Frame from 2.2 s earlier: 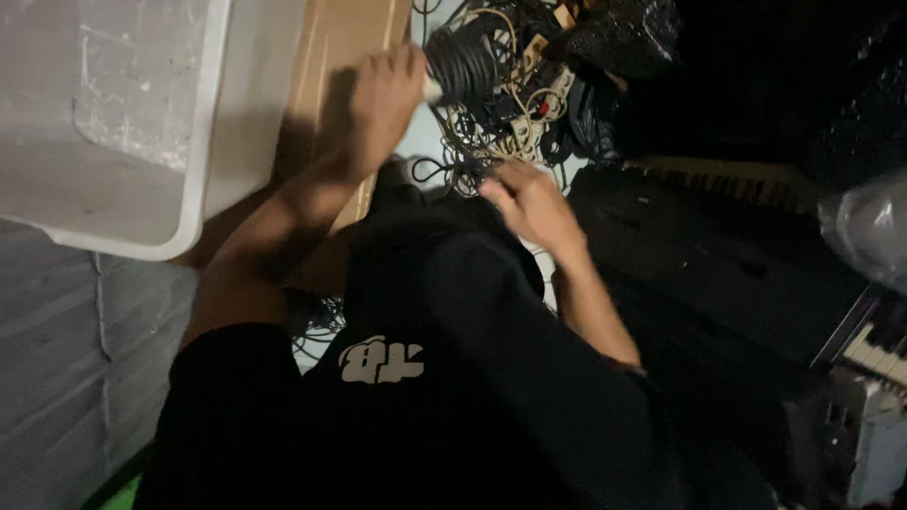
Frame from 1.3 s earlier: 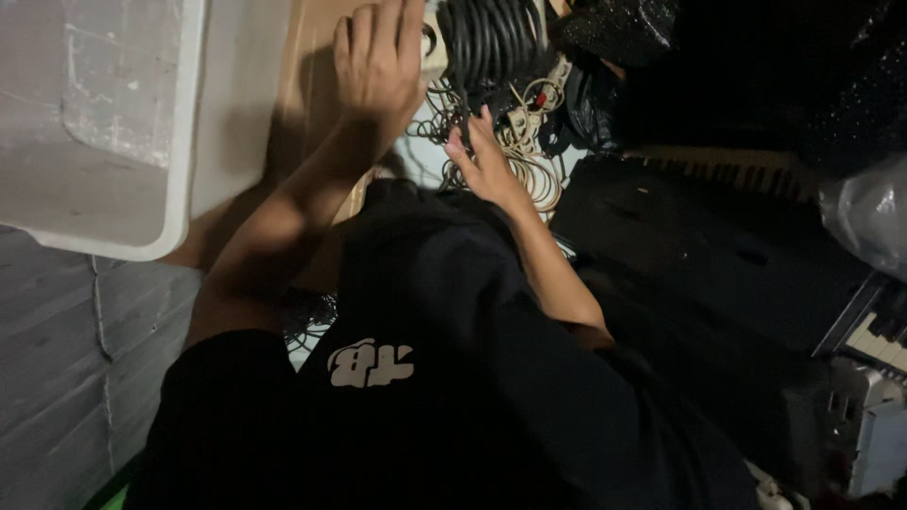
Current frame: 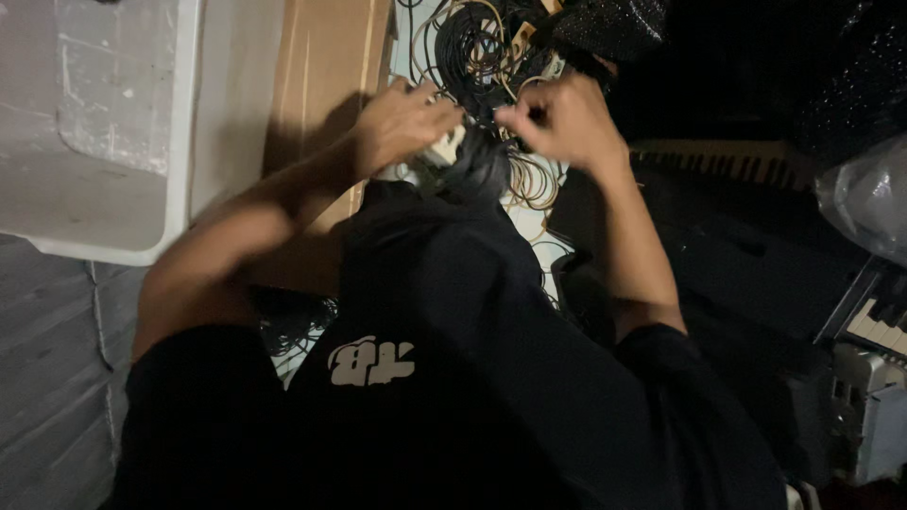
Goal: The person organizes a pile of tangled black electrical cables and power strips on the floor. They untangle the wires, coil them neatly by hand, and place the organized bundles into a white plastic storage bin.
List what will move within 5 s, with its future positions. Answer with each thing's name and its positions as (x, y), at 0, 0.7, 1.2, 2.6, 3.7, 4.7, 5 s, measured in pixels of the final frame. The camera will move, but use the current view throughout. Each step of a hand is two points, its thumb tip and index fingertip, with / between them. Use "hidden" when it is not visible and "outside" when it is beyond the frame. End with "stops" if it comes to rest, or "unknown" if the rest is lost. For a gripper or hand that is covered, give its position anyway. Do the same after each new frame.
white power strip with thick black cord: (468, 159) (491, 90) (451, 23) (511, 39) (460, 37) (564, 72) outside
left hand: (426, 148)/(453, 110) (441, 89)/(412, 48) (385, 8)/outside (432, 41)/outside (431, 94)/(401, 44) (491, 106)/(495, 36) (472, 50)/outside
right hand: (504, 114)/(536, 126) (469, 123)/(449, 126) (466, 152)/(469, 172) (465, 164)/(473, 168) (473, 174)/(485, 163) (492, 103)/(483, 131) (475, 122)/(469, 153)

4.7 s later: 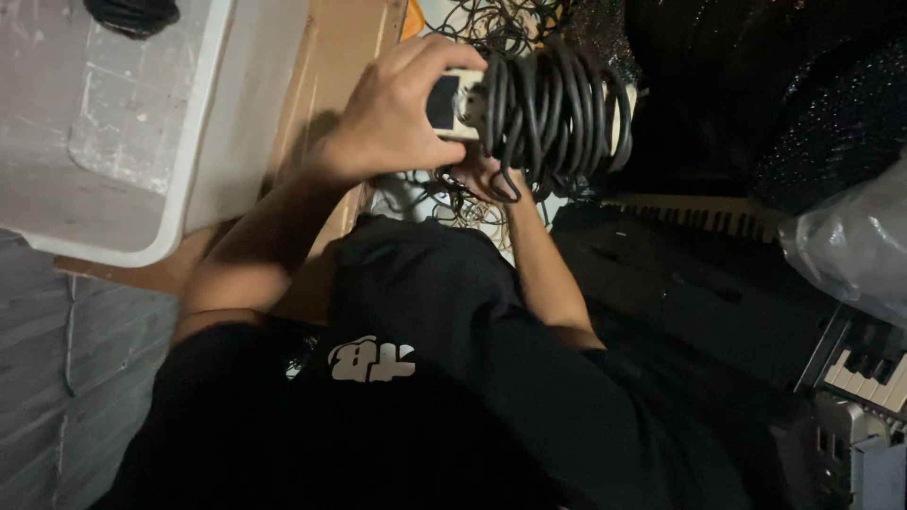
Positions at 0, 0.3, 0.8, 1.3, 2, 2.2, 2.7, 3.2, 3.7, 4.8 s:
white power strip with thick black cord: (541, 113) (524, 50) outside (565, 122) (469, 160) (509, 187) (513, 51) (509, 218) (510, 25) (515, 108)
left hand: (472, 129)/(474, 67) (456, 82)/(444, 8) outside (504, 125)/(510, 70) (431, 130)/(447, 126) (466, 160)/(484, 142) (461, 79)/(458, 31) (472, 177)/(494, 167) (436, 28)/(454, 0) (460, 115)/(453, 53)
right hand: (480, 144)/(472, 169) (464, 161)/(459, 189) (471, 246)/(484, 247) (468, 114)/(469, 92) (529, 130)/(561, 143) (540, 81)/(550, 93) (487, 189)/(482, 216) (529, 119)/(533, 135) (469, 193)/(457, 209) (493, 172)/(488, 156)

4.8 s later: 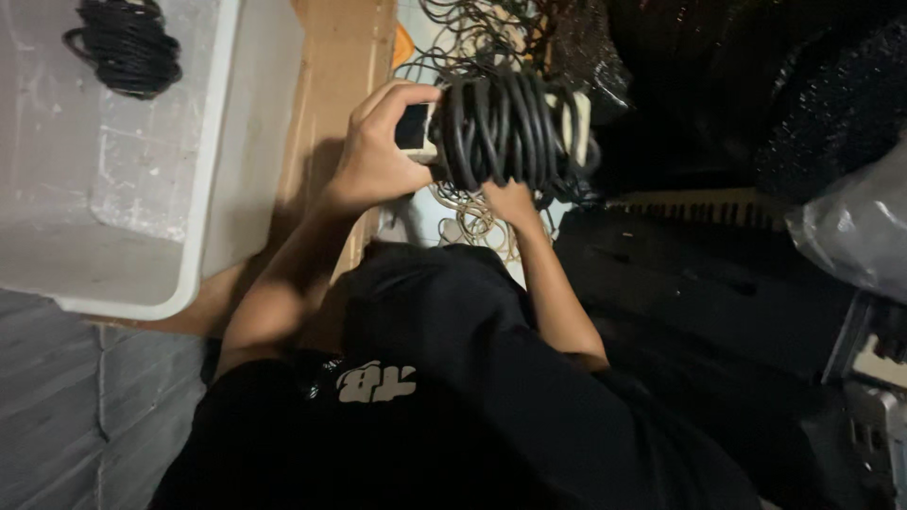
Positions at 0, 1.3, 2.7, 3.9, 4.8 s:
white power strip with thick black cord: (503, 132) (515, 82) (337, 0) outside (514, 137)
left hand: (446, 151)/(433, 97) (469, 161)/(429, 71) (333, 31)/outside (350, 27)/outside (440, 150)/(436, 113)
right hand: (490, 191)/(483, 175) (446, 190)/(449, 189) (507, 245)/(508, 232) (497, 256)/(500, 258) (461, 175)/(448, 187)

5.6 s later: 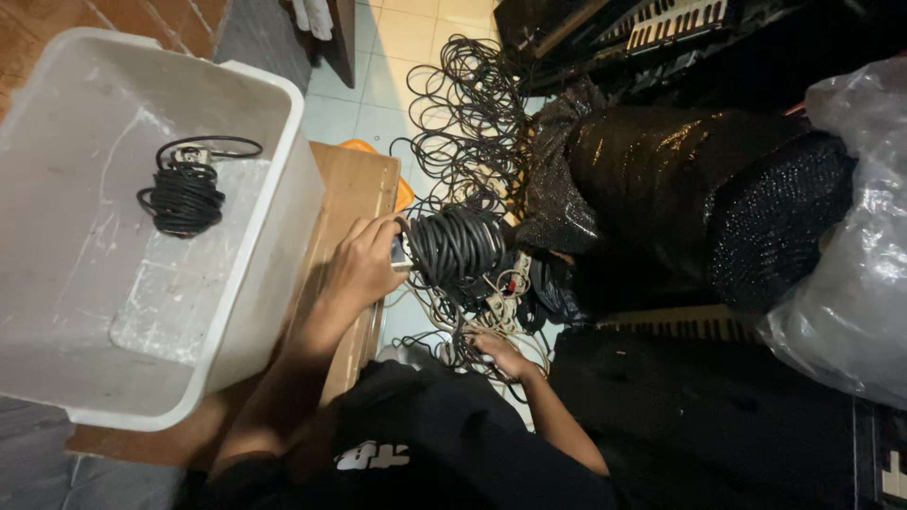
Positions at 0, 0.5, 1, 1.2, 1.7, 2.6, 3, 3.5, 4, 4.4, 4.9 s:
white power strip with thick black cord: (453, 244) (495, 295) (449, 230) (425, 243) (486, 335) (502, 257) (486, 215) (398, 158) (442, 308) (511, 349) (479, 212)
left hand: (406, 261)/(401, 227) (450, 305)/(452, 267) (411, 257)/(402, 221) (390, 253)/(387, 238) (450, 331)/(455, 301) (456, 273)/(451, 236) (419, 239)/(414, 212) (354, 160)/(355, 154) (425, 276)/(427, 278) (472, 321)/(491, 301) (435, 232)/(436, 203)
right hand: (474, 339)/(465, 337) (473, 274)/(477, 266) (431, 362)/(429, 343) (438, 336)/(437, 318) (477, 279)/(474, 289) (457, 325)/(445, 324) (463, 344)/(465, 358) (509, 378)/(506, 376) (667, 230)/(668, 234) (552, 178)/(556, 198) (463, 339)/(455, 364)

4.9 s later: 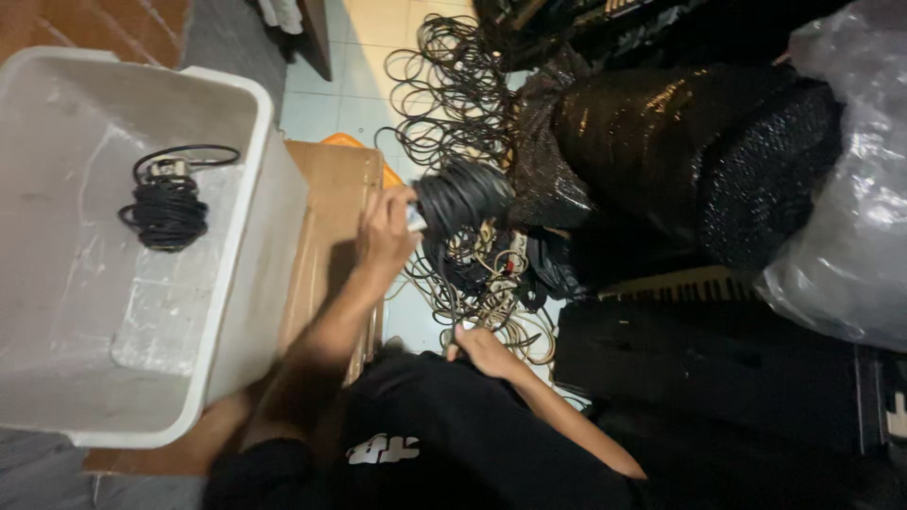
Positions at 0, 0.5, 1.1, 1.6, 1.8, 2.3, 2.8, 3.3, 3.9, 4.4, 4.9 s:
white power strip with thick black cord: (459, 200) (468, 287) (500, 310) (442, 216) (418, 233) (465, 332) (496, 322) (481, 293) (454, 258) (490, 260) (472, 239)
left hand: (415, 225)/(412, 196) (438, 274)/(460, 254) (457, 300)/(454, 274) (390, 232)/(387, 203) (377, 250)/(387, 213) (429, 334)/(454, 292) (471, 347)/(467, 279) (468, 341)/(451, 259) (442, 301)/(403, 233) (455, 293)/(432, 236) (435, 271)/(423, 220)
right hand: (457, 329)/(453, 355) (506, 266)/(518, 268) (471, 240)/(466, 248) (452, 335)/(453, 338) (457, 358)/(464, 349) (465, 269)/(485, 275) (487, 285)/(481, 289) (475, 283)/(458, 279) (475, 317)/(472, 328) (452, 289)/(446, 273) (425, 335)/(417, 317)

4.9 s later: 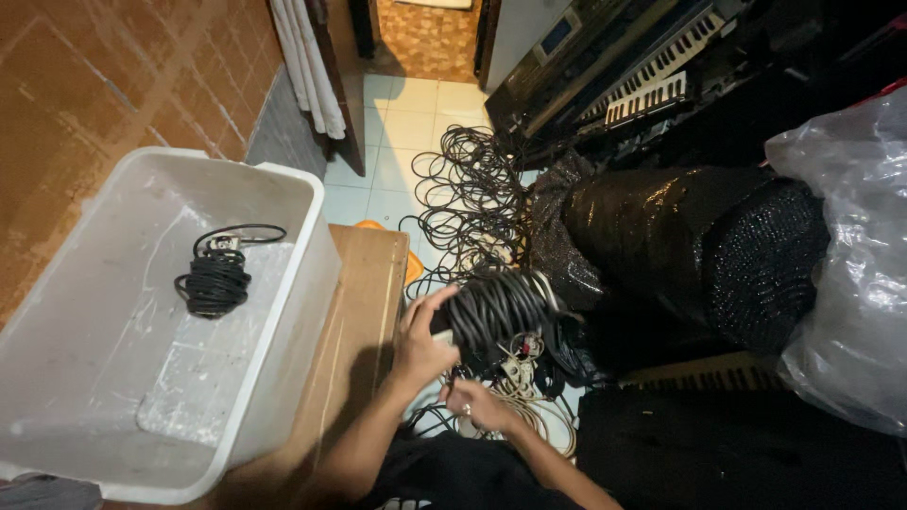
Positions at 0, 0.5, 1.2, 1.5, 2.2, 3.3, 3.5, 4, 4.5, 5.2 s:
white power strip with thick black cord: (493, 310) (460, 332) (514, 388) (505, 313) (489, 385) (390, 224) (448, 270) (434, 243) (421, 224) (493, 309)
left hand: (460, 335)/(453, 287) (425, 322)/(452, 308) (466, 388)/(469, 344) (458, 327)/(458, 299) (453, 366)/(471, 356) (407, 271)/(342, 258) (409, 301)/(401, 278) (410, 271)/(391, 254) (388, 250)/(386, 246) (457, 326)/(436, 310)
right hand: (445, 406)/(437, 387) (504, 387)/(502, 374) (487, 323)/(485, 314) (441, 398)/(442, 400) (511, 320)/(522, 332) (501, 429)/(509, 429) (481, 387)/(475, 386) (474, 419)/(479, 438) (498, 432)/(492, 442) (483, 335)/(499, 310)

